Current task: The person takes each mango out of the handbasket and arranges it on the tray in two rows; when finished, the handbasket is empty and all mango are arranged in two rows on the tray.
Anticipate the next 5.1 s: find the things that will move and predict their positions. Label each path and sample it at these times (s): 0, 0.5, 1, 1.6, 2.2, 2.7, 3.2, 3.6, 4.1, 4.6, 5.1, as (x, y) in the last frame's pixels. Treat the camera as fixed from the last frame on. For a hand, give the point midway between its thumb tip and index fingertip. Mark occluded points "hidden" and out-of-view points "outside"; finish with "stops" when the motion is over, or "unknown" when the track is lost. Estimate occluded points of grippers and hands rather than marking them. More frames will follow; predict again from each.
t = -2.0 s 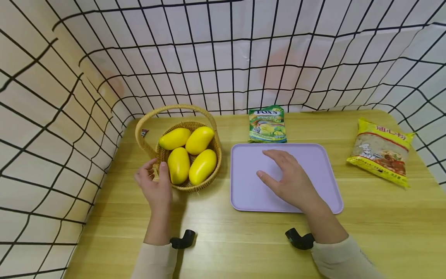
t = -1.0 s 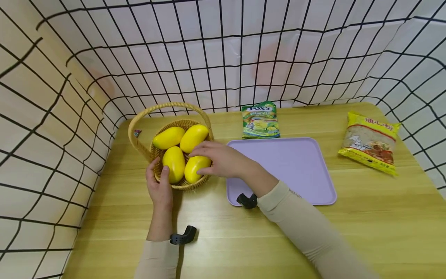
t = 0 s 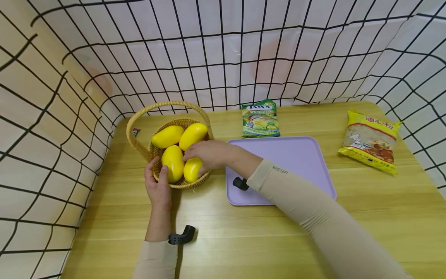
yellow mango: (195, 167) (195, 167) (195, 167) (199, 167) (230, 170) (249, 153) (242, 147) (237, 145) (237, 147) stops
right hand: (194, 168) (195, 169) (196, 167) (202, 167) (229, 170) (248, 140) (243, 131) (241, 130) (241, 132) (239, 135) (238, 136)

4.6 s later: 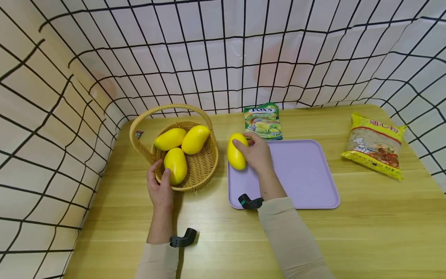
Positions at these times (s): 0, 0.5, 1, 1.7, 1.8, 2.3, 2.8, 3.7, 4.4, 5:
right hand: (241, 137) (240, 138) (241, 136) (242, 136) (243, 135) (241, 138) (240, 135) (177, 162) (172, 161) (173, 161)

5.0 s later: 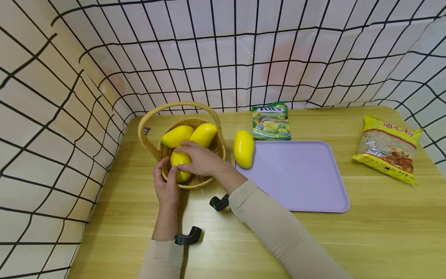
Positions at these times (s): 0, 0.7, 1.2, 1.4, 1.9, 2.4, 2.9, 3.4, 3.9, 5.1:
yellow mango: (181, 165) (182, 165) (184, 167) (189, 163) (207, 150) (250, 167) (287, 147) (312, 146) (307, 150) (305, 149)
right hand: (180, 158) (180, 159) (185, 160) (189, 156) (209, 147) (250, 168) (286, 140) (313, 133) (307, 139) (305, 138)

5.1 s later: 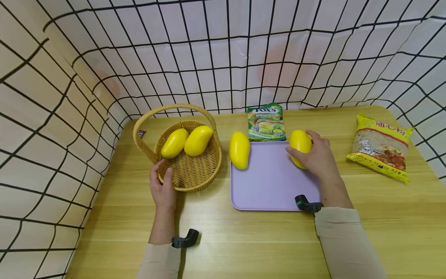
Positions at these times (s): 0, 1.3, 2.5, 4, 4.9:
yellow mango: (199, 141) (199, 141) (187, 152) (187, 154) (186, 159)
right hand: (300, 139) (240, 159) (183, 153) (189, 157) (186, 158)

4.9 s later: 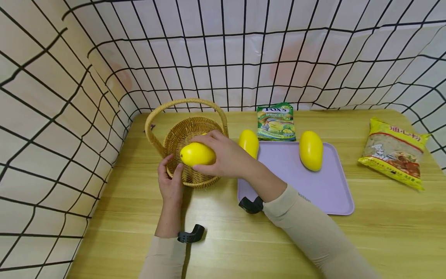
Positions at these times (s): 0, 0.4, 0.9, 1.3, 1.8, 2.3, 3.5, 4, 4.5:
yellow mango: (199, 155) (220, 172) (251, 185) (254, 189) (247, 188) stops
right hand: (196, 154) (218, 164) (244, 176) (251, 177) (251, 173) (251, 171) (254, 171) stops

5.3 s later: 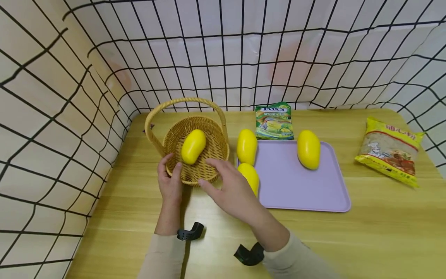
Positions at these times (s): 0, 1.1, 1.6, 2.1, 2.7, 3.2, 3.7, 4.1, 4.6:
yellow mango: (193, 146) (191, 146) (190, 146) (190, 146) (190, 145) (191, 137) (211, 152) (246, 162) (294, 185)
right hand: (205, 170) (192, 129) (191, 134) (191, 135) (191, 135) (192, 128) (206, 147) (243, 161) (287, 179)

